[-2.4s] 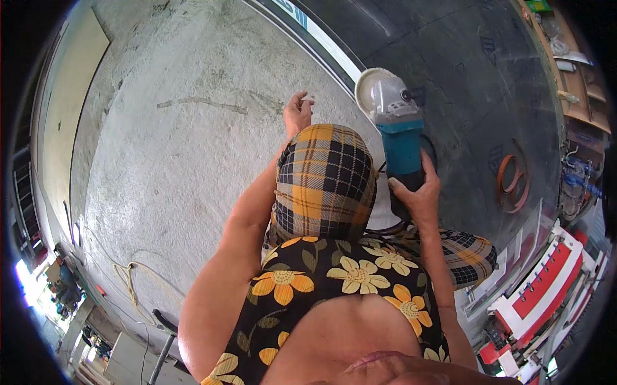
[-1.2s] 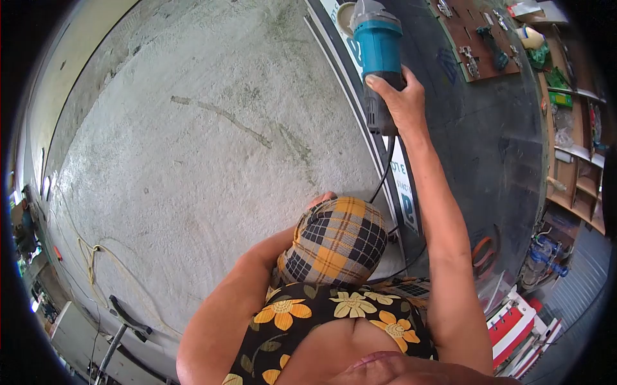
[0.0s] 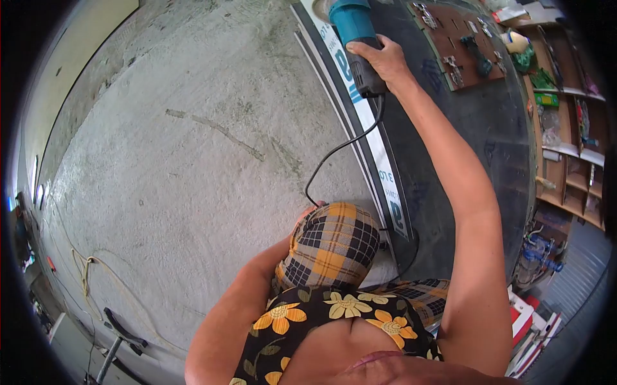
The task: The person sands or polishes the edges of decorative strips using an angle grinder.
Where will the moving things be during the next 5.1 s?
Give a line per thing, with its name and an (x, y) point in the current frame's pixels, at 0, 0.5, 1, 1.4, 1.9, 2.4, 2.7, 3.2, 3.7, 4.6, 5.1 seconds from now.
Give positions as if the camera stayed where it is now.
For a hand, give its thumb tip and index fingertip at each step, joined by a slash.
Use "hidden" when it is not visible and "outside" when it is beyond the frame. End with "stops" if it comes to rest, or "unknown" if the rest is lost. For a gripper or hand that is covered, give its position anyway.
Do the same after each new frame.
teal angle grinder: (355, 29) (375, 84) (379, 111) (370, 97) (356, 64) (339, 22) outside (329, 4) (337, 27) (375, 106) (389, 156)
left hand: (324, 220)/(325, 213) (321, 219)/(323, 213) (320, 221)/(322, 215) (320, 221)/(322, 215) (322, 220)/(323, 216) (323, 221)/(324, 217) (324, 222)/(326, 218) (324, 222)/(325, 219) (321, 222)/(322, 219) (314, 55)/(309, 42) (344, 49)/(323, 38)
right hand: (349, 48)/(362, 40) (372, 109)/(382, 94) (373, 138)/(385, 120) (363, 123)/(377, 106) (348, 86)/(362, 76) (328, 42)/(347, 37) (315, 18)/(335, 13) (318, 21)/(336, 17) (328, 47)/(342, 42) (367, 132)/(381, 115) (378, 179)/(394, 160)

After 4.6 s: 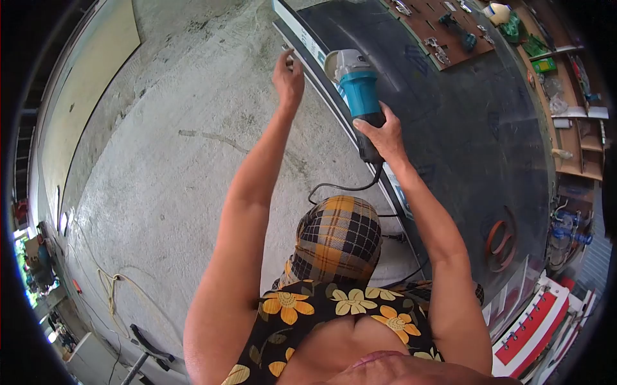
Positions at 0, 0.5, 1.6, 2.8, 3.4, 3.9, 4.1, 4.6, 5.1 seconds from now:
teal angle grinder: (362, 96) (385, 143) (404, 224) (430, 243) (425, 239) (430, 238) (435, 236) (434, 214) (458, 227)
long white strip with teal lettering: (337, 85) (350, 94) (365, 123) (392, 130) (387, 126) (393, 123) (388, 127) (394, 142) (399, 145)
left hand: (297, 60)/(291, 49) (327, 50)/(306, 43) (345, 69)/(315, 54) (359, 117)/(380, 100) (361, 122)/(390, 108) (392, 134)/(395, 121) (407, 142)/(403, 132) (402, 153)/(406, 140) (350, 122)/(359, 101)
right hand: (356, 123)/(371, 105) (375, 167)/(392, 147) (389, 247)/(415, 228) (413, 259)/(431, 248) (408, 258)/(425, 244) (414, 256)/(431, 244) (419, 255)/(434, 241) (419, 232)/(440, 221) (442, 237)/(454, 234)

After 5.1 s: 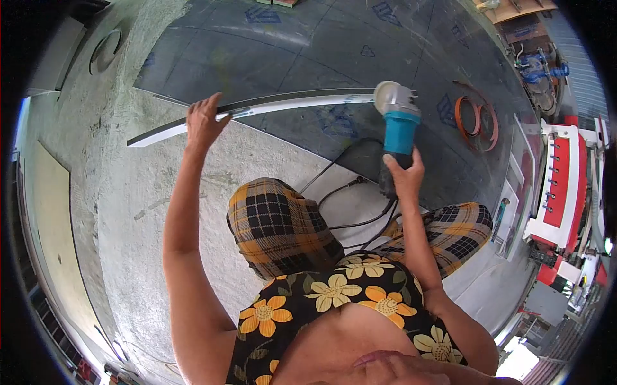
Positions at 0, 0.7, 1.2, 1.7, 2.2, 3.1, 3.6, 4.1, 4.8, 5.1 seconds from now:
teal angle grinder: (399, 134) (341, 139) (399, 126) (330, 140) (348, 134) (268, 165) (351, 122) (400, 114) (358, 126) (308, 157)
long white strip with teal lettering: (270, 104) (279, 103) (301, 94) (332, 86) (303, 100) (327, 92) (312, 96) (323, 83) (306, 91) (309, 88)
left hand: (228, 117)/(220, 95) (166, 135)/(147, 124) (201, 132)/(184, 130) (257, 128)/(239, 127) (220, 152)/(210, 145) (217, 152)/(214, 146) (222, 148)/(218, 142) (218, 144)/(220, 149) (226, 158)/(218, 150) (227, 158)/(221, 159)
right hand: (386, 156)/(403, 142) (339, 171)/(355, 141) (385, 151)/(403, 136) (330, 172)/(345, 139) (344, 166)/(363, 132) (284, 195)/(284, 152) (350, 154)/(365, 128) (390, 138)/(403, 123) (357, 159)/(370, 128) (321, 191)/(326, 147)

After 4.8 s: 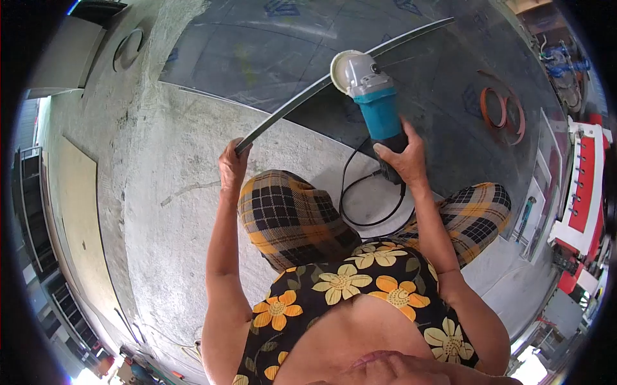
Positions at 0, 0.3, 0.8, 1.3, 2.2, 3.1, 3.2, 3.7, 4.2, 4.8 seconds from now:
teal angle grinder: (379, 115) (328, 144) (302, 160) (321, 141) (343, 125) (370, 105) (377, 101) (407, 93) (395, 94) (412, 90)
long white strip with teal lettering: (328, 81) (331, 77) (333, 78) (335, 76) (352, 67) (306, 93) (300, 98) (280, 109) (270, 117) (294, 126)
left hand: (250, 146)/(242, 139) (251, 146)/(245, 147) (251, 150)/(249, 146) (253, 146)/(251, 146) (271, 133)/(261, 116) (211, 178)/(206, 171) (202, 187)/(198, 179) (185, 206)/(180, 199) (184, 203)/(178, 201) (225, 182)/(213, 189)
right hand: (377, 147)/(392, 117) (341, 178)/(347, 135) (317, 191)/(319, 147) (334, 173)/(339, 133) (351, 156)/(360, 121) (370, 138)/(385, 106) (375, 133)/(389, 106) (399, 117)/(410, 102) (389, 121)/(400, 102) (405, 116)/(414, 103)

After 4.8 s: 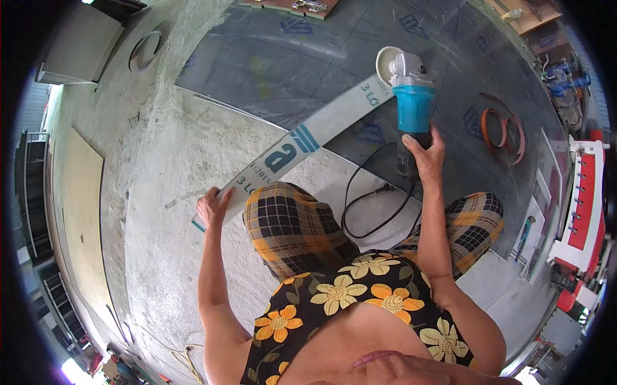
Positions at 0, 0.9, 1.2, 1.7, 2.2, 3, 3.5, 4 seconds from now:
teal angle grinder: (414, 110) (420, 156) (419, 152) (427, 157) (434, 156) (457, 158) (447, 146) (443, 142)
long white strip with teal lettering: (301, 141) (326, 82) (330, 83) (305, 79) (305, 83) (302, 86) (307, 86) (313, 88)
left hand: (231, 189)/(219, 195) (252, 90)/(236, 72) (282, 108)/(283, 73) (245, 82)/(257, 57) (303, 99)/(320, 64) (296, 103)/(317, 73) (291, 93)/(314, 71) (306, 116)/(320, 84)
right hand: (406, 135)/(415, 122) (409, 188)/(418, 168) (406, 184)/(415, 164) (414, 184)/(423, 172) (420, 171)/(429, 168) (439, 169)/(464, 173) (433, 164)/(461, 156) (430, 156)/(457, 148)

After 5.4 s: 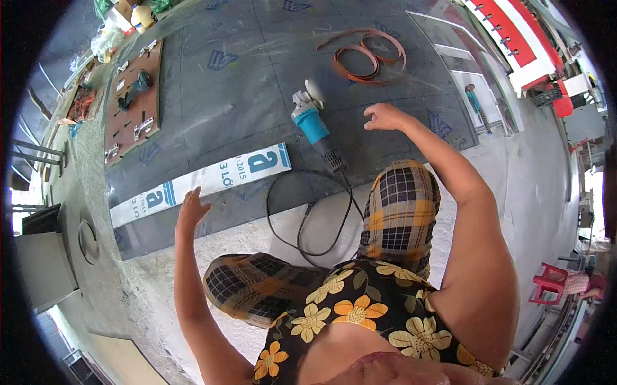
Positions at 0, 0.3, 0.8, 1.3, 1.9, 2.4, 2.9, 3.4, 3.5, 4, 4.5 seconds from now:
teal angle grinder: (311, 126) (311, 126) (311, 126) (311, 126) (311, 126) (302, 129) (318, 126) (337, 111) (339, 110) (342, 108) (348, 104)
left hand: (208, 206)/(198, 187) (215, 187)/(203, 168) (268, 162)/(254, 142) (331, 139)/(324, 117) (313, 157)/(301, 149) (331, 161)/(309, 170) (352, 152)/(325, 153) (366, 146)/(350, 133) (329, 159)/(319, 146) (309, 227)/(289, 236) (312, 225)/(297, 234)
right hand: (366, 129)/(367, 115) (372, 105)/(371, 89) (362, 83)/(358, 81) (367, 89)/(367, 86) (406, 96)/(407, 90) (355, 134)/(349, 130) (336, 135)/(327, 129) (346, 121)/(340, 119) (346, 119)/(342, 118) (346, 124)/(346, 111) (355, 118)/(352, 104)

